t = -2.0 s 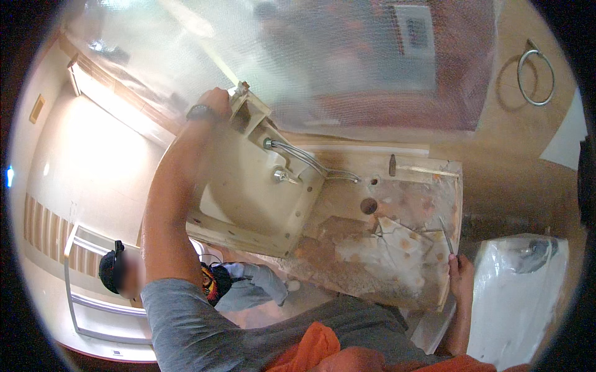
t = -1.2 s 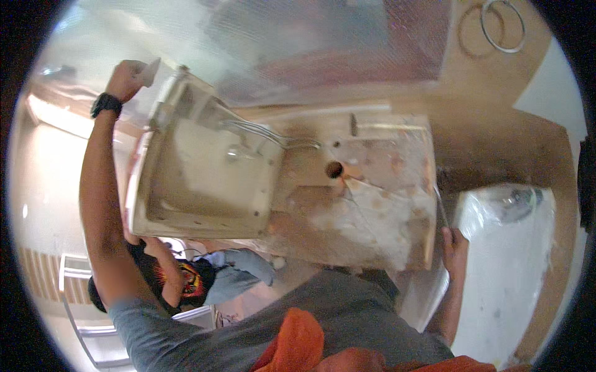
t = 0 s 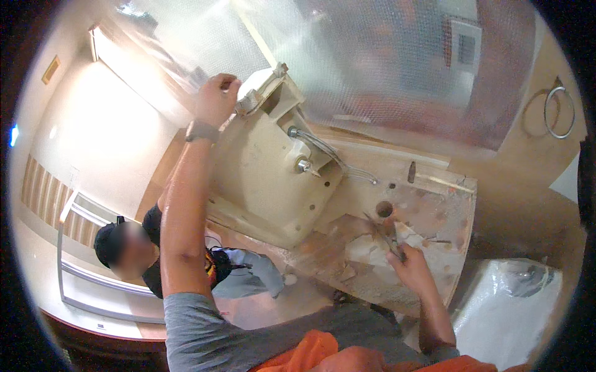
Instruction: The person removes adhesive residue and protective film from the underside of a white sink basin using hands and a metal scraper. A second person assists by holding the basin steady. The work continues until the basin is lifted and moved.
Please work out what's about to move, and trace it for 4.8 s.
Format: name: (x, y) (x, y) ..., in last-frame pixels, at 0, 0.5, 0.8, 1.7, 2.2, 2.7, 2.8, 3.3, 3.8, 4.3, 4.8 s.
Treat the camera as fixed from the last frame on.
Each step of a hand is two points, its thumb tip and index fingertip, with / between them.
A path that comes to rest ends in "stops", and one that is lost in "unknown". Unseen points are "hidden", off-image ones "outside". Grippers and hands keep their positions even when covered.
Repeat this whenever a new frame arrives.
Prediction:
long metal scraper: (385, 236) (275, 137) (274, 134) (268, 129) (265, 130) (272, 129) (271, 130) (269, 129) (256, 106) (325, 140) (413, 200)
left hand: (240, 81)/(233, 79) (250, 95)/(237, 105) (252, 96)/(235, 110) (251, 91)/(235, 103) (246, 91)/(236, 105) (251, 93)/(238, 103) (251, 92)/(238, 103) (248, 92)/(236, 104) (237, 105)/(235, 104) (231, 85)/(230, 95) (228, 90)/(221, 90)
right hand: (389, 256)/(396, 252) (279, 154)/(292, 162) (276, 149)/(287, 161) (272, 146)/(276, 159) (269, 145)/(268, 158) (272, 143)/(278, 154) (272, 145)/(278, 154) (274, 143)/(276, 161) (265, 122)/(273, 141) (332, 163)/(340, 181) (416, 219)/(422, 234)

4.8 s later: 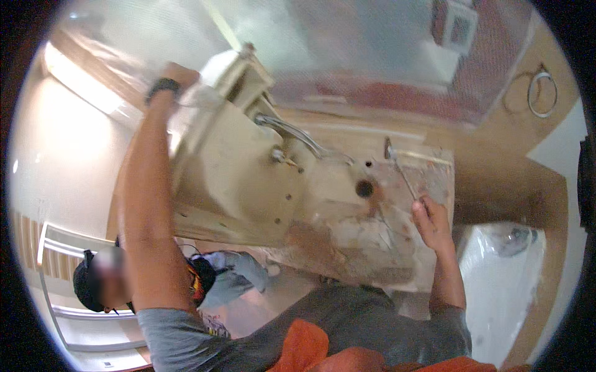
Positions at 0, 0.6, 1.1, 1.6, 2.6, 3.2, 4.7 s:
long metal scraper: (408, 183) (383, 203) (258, 121) (243, 126) (247, 121) (241, 127) (266, 108)
left hand: (191, 76)/(183, 77) (345, 218)/(344, 203) (214, 77)/(197, 86) (215, 84)/(203, 95) (217, 78)/(206, 90) (215, 80)/(206, 91) (231, 85)/(225, 81)
right hand: (414, 203)/(418, 216) (389, 217)/(395, 221) (268, 141)/(280, 152) (249, 140)/(258, 151) (252, 135)/(256, 145) (241, 139)/(244, 147) (270, 115)/(296, 120)

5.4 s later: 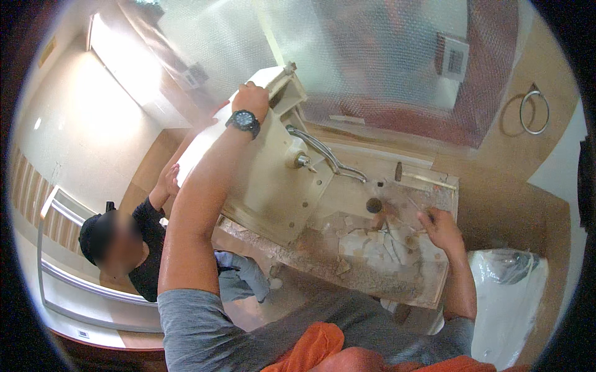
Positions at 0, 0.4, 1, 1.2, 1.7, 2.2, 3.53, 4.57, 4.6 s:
long metal scraper: (415, 205) (443, 234) (414, 246) (391, 239) (385, 242) (388, 248) (405, 250) (414, 255) (415, 255)
left hand: (261, 96)/(257, 96) (237, 85)/(235, 87) (335, 197)/(333, 193) (258, 105)/(249, 97) (255, 102)/(239, 102) (258, 121)/(263, 115) (252, 109)/(257, 97) (283, 73)/(267, 65) (282, 74)/(267, 67)
right hand: (420, 214)/(428, 220) (448, 251)/(450, 264) (422, 259)/(430, 265) (395, 256)/(405, 257) (391, 259)/(402, 260) (391, 263)/(402, 264) (407, 267)/(415, 270) (414, 274)/(421, 278) (415, 275)/(422, 278)

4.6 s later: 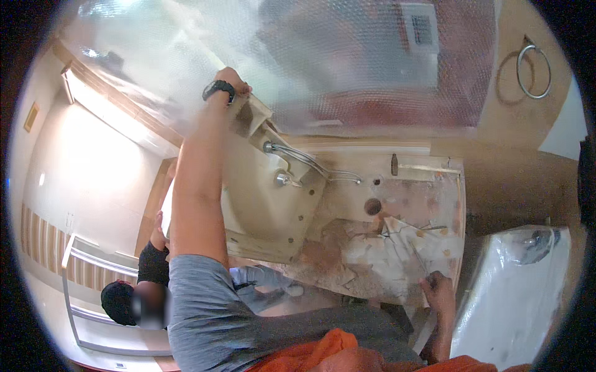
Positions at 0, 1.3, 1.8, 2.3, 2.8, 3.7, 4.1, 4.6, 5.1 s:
long metal scraper: (420, 259) (430, 241) (421, 242) (378, 230) (355, 230) (425, 236) (428, 242) (421, 246) (417, 243)
left hand: (250, 89)/(234, 85) (241, 72)/(225, 81) (247, 83)/(236, 88) (234, 79)/(225, 81) (252, 80)/(241, 76) (295, 128)/(291, 124) (233, 90)/(238, 86) (237, 94)/(240, 90) (246, 91)/(243, 87)
right hand: (421, 281)/(430, 283) (431, 259)/(441, 262) (426, 261)/(434, 258) (391, 249)/(402, 244) (362, 250)/(378, 248) (424, 251)/(434, 250) (428, 258)/(438, 259) (422, 264)/(431, 268) (416, 262)/(425, 262)

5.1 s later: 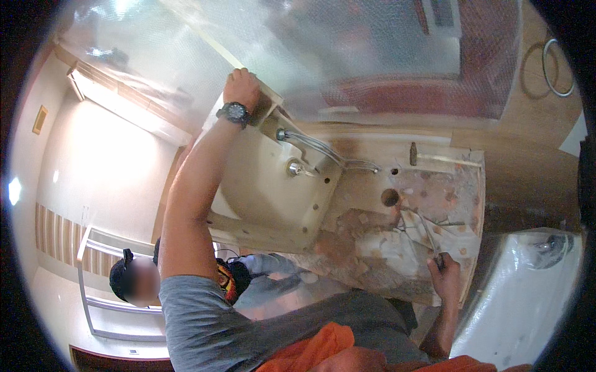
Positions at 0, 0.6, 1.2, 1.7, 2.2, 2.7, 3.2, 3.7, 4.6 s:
long metal scraper: (431, 242) (454, 245) (451, 247) (444, 249) (440, 251) (447, 254) (429, 242) (412, 243) (417, 192)
left hand: (249, 84)/(247, 80) (340, 142)/(337, 139) (250, 79)/(249, 78) (255, 77)/(252, 76) (259, 72)/(252, 72) (268, 68)/(265, 68) (225, 111)/(222, 107) (233, 109)/(236, 105) (331, 345)/(332, 348)
right hand: (429, 262)/(438, 262) (450, 261)/(459, 261) (447, 267)/(455, 269) (440, 267)/(449, 271) (439, 268)/(446, 274) (445, 273)/(452, 279) (430, 259)/(442, 258) (417, 265)/(429, 263) (420, 200)/(419, 201)

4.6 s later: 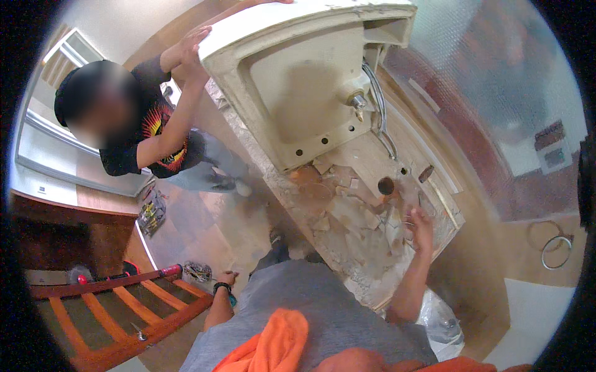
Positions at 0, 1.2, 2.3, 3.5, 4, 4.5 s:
white sink basin: (298, 79) (298, 79) (298, 79) (327, 73) (330, 85) (331, 91)
long metal scraper: (424, 206) (400, 219) hidden hidden hidden hidden
left hand: (237, 271)/(235, 274) (218, 272)/(218, 274) (219, 202)/(218, 204) (270, 117)/(276, 111) (288, 112)/(293, 117) (294, 111)/(297, 116)
right hand: (414, 211)/(409, 210) (293, 168)/(300, 167) (419, 71)/(403, 75) (424, 11)/(409, 9) (346, 38)/(361, 39) (342, 56)/(359, 49)

